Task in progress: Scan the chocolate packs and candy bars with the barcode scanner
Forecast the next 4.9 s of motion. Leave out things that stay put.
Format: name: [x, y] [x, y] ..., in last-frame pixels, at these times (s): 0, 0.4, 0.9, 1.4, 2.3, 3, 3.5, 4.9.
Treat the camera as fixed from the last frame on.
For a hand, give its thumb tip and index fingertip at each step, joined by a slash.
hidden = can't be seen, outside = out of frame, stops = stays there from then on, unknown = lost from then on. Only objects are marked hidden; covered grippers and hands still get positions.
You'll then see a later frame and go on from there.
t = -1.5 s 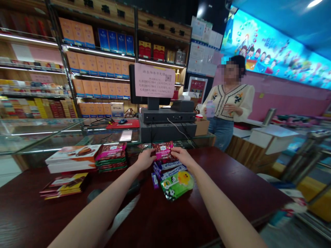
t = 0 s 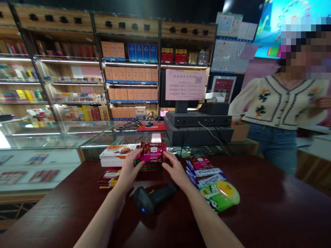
pink and maroon chocolate pack: [153, 152] [151, 152] [153, 154] [155, 156] [154, 161] [155, 165] [158, 165] [150, 163]
left hand: [143, 161]/[143, 149] [141, 164]/[140, 150] [141, 167]/[142, 151] [143, 168]/[144, 152] [141, 164]/[142, 161] [140, 163]/[138, 153] [152, 175]/[148, 153] [143, 173]/[142, 152]
right hand: [163, 163]/[162, 151] [164, 167]/[161, 151] [169, 165]/[164, 151] [172, 164]/[167, 154] [168, 162]/[171, 167] [166, 162]/[167, 164] [170, 160]/[174, 157] [165, 164]/[168, 153]

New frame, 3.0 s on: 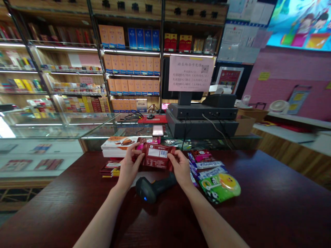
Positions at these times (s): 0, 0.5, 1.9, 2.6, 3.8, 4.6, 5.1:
pink and maroon chocolate pack: [157, 156] [160, 157] [152, 154] [140, 149] stops
black handheld barcode scanner: [152, 189] [152, 189] [152, 189] [150, 190] [157, 164] [157, 166] [149, 191]
left hand: [142, 154]/[140, 145] [154, 166]/[150, 144] [145, 164]/[144, 143] [135, 158]/[129, 140] stops
right hand: [169, 154]/[169, 156] [172, 152]/[177, 149] [168, 156]/[171, 145] [160, 200]/[152, 179] [162, 174]/[159, 159] [163, 179]/[159, 162] [159, 200]/[150, 183]

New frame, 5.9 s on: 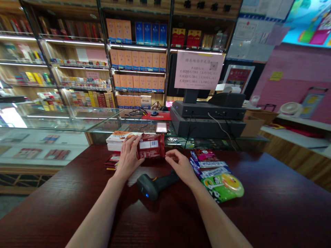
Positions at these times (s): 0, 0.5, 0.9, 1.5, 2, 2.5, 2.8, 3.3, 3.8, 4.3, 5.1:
pink and maroon chocolate pack: [150, 147] [157, 154] [158, 151] [161, 151] [161, 151] [160, 151] [159, 153] [158, 150] [159, 147] stops
left hand: [142, 154]/[141, 136] [147, 161]/[150, 140] [148, 157]/[143, 137] [148, 152]/[148, 144] [146, 150]/[145, 151] [143, 151]/[146, 149] [143, 151]/[145, 150] [141, 151]/[144, 149] [143, 149]/[146, 142] [149, 155]/[150, 140] [147, 154]/[149, 140]
right hand: [166, 158]/[165, 156] [168, 155]/[165, 157] [169, 154]/[167, 157] [172, 152]/[170, 154] [173, 152]/[173, 160] [175, 154]/[170, 148] [177, 155]/[169, 147] [168, 164]/[167, 145] [167, 161]/[168, 142] stops

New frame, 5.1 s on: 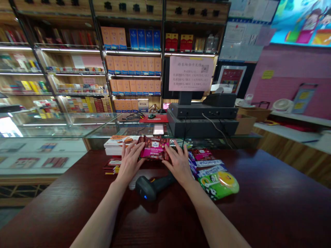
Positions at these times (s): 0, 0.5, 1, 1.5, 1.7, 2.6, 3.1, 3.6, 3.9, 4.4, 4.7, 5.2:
pink and maroon chocolate pack: [155, 148] [151, 143] [148, 142] stops
left hand: [145, 157]/[146, 143] [141, 152]/[142, 139] [140, 149]/[143, 139] [140, 148]/[143, 139] [140, 148]/[143, 139] [141, 148]/[143, 138] [149, 147]/[152, 137] [167, 152]/[171, 142] [177, 153]/[181, 145] [190, 155]/[195, 151] [194, 156]/[197, 152] [199, 158]/[195, 150]
right hand: [164, 160]/[164, 145] [159, 153]/[159, 141] [156, 149]/[156, 138] [155, 147]/[155, 138] [156, 147]/[155, 138] [155, 147]/[157, 136] [162, 150]/[163, 139] [180, 152]/[178, 143] [191, 153]/[188, 145] [206, 154]/[201, 148] [210, 154]/[204, 149] [210, 155]/[207, 152]

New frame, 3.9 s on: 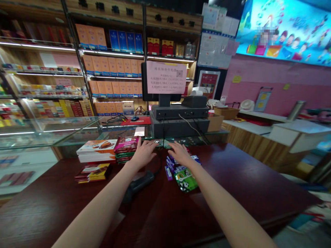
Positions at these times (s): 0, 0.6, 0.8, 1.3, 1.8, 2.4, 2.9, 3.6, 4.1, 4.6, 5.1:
pink and maroon chocolate pack: [180, 152] [180, 152] [180, 152] [181, 151] [181, 151] [182, 150] [182, 145] [167, 139] [148, 141] [134, 146] [129, 148]
left hand: [155, 153]/[159, 145] [168, 154]/[173, 149] [172, 155]/[176, 150] [177, 156]/[174, 149] [178, 152]/[172, 153] [176, 153]/[175, 148] [173, 150]/[174, 141] [155, 145]/[154, 132] [136, 148]/[134, 134] [122, 153]/[120, 143] [116, 156]/[117, 146]
right hand: [169, 151]/[166, 144] [183, 151]/[179, 147] [186, 151]/[183, 147] [187, 153]/[186, 150] [188, 152]/[186, 150] [189, 150]/[185, 146] [191, 148]/[189, 142] [177, 141]/[177, 134] [159, 142]/[161, 136] [147, 146]/[145, 146] [144, 158]/[139, 144]

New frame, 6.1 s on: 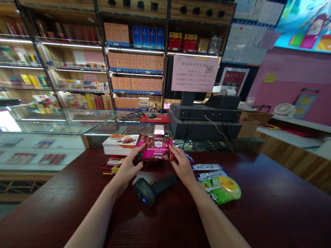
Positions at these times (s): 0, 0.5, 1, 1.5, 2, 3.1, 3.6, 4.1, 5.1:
pink and maroon chocolate pack: [157, 148] [157, 156] [155, 154] [158, 152] [158, 154] [155, 151] [152, 153] [150, 154] [141, 149]
left hand: [141, 162]/[145, 144] [141, 156]/[145, 152] [141, 154]/[143, 153] [143, 154]/[141, 153] [144, 155]/[145, 142] [149, 162]/[144, 142] [147, 161]/[144, 141] [144, 163]/[144, 142] [136, 158]/[133, 139]
right hand: [173, 157]/[169, 144] [174, 156]/[167, 151] [172, 156]/[169, 154] [170, 154]/[171, 156] [171, 154]/[174, 144] [164, 161]/[166, 145] [163, 163]/[163, 147] [161, 164]/[161, 148] [164, 166]/[159, 160]

